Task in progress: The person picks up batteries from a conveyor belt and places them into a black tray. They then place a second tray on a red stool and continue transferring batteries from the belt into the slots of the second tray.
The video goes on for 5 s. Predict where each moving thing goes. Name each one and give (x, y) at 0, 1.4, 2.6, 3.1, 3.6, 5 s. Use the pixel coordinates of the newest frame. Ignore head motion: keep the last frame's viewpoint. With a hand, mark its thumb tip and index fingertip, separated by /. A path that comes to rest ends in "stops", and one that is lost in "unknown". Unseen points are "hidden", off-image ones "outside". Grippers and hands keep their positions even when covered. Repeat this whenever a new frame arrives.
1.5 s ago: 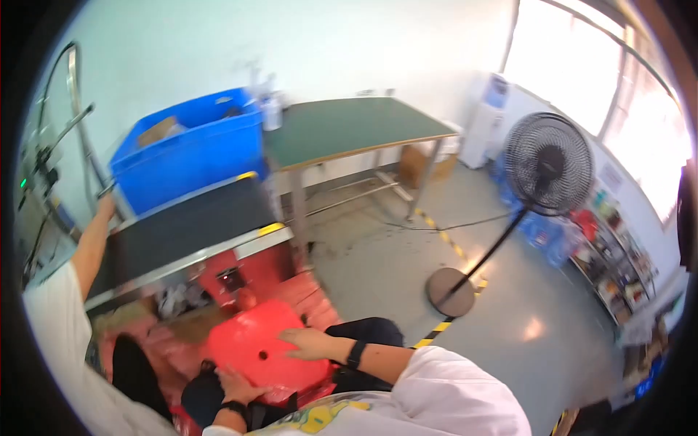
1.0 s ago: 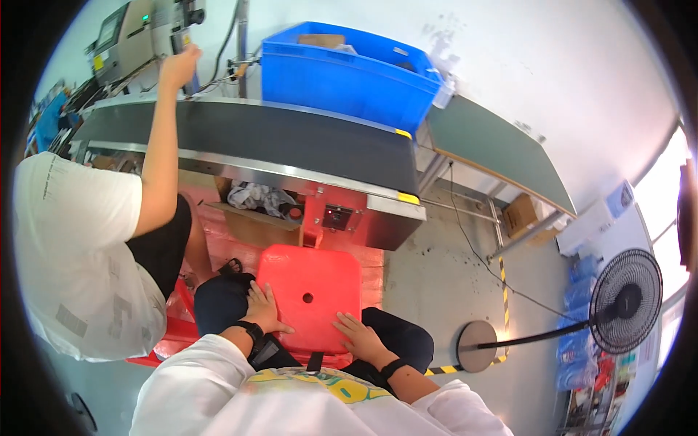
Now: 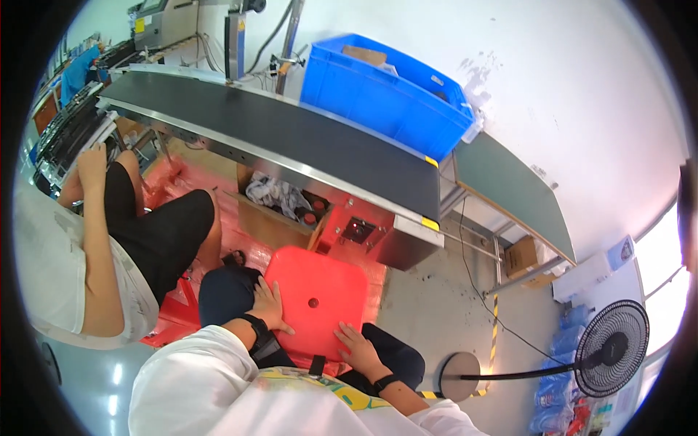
right hand: (341, 352)/(336, 332) (400, 243)/(453, 241) (389, 233)/(445, 236) (377, 307)/(379, 314) (368, 296)/(367, 293) (413, 198)/(422, 194)

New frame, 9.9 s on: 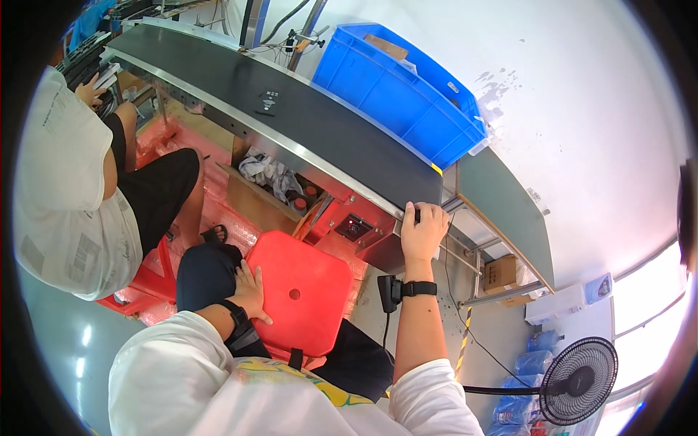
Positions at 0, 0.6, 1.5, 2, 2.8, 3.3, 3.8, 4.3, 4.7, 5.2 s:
black phone battery: (268, 102) (268, 102) (386, 170) (373, 171) (352, 248) (389, 260) (408, 266) (384, 311) (388, 332) (386, 315)
right hand: (411, 206)/(418, 207) (417, 208)/(421, 202) (386, 179)/(401, 192) (371, 179)/(368, 186) (340, 293)/(328, 271) (407, 299)/(391, 285) (426, 301)/(421, 291) (430, 321)/(416, 319) (434, 306)/(419, 323) (442, 298)/(416, 318)

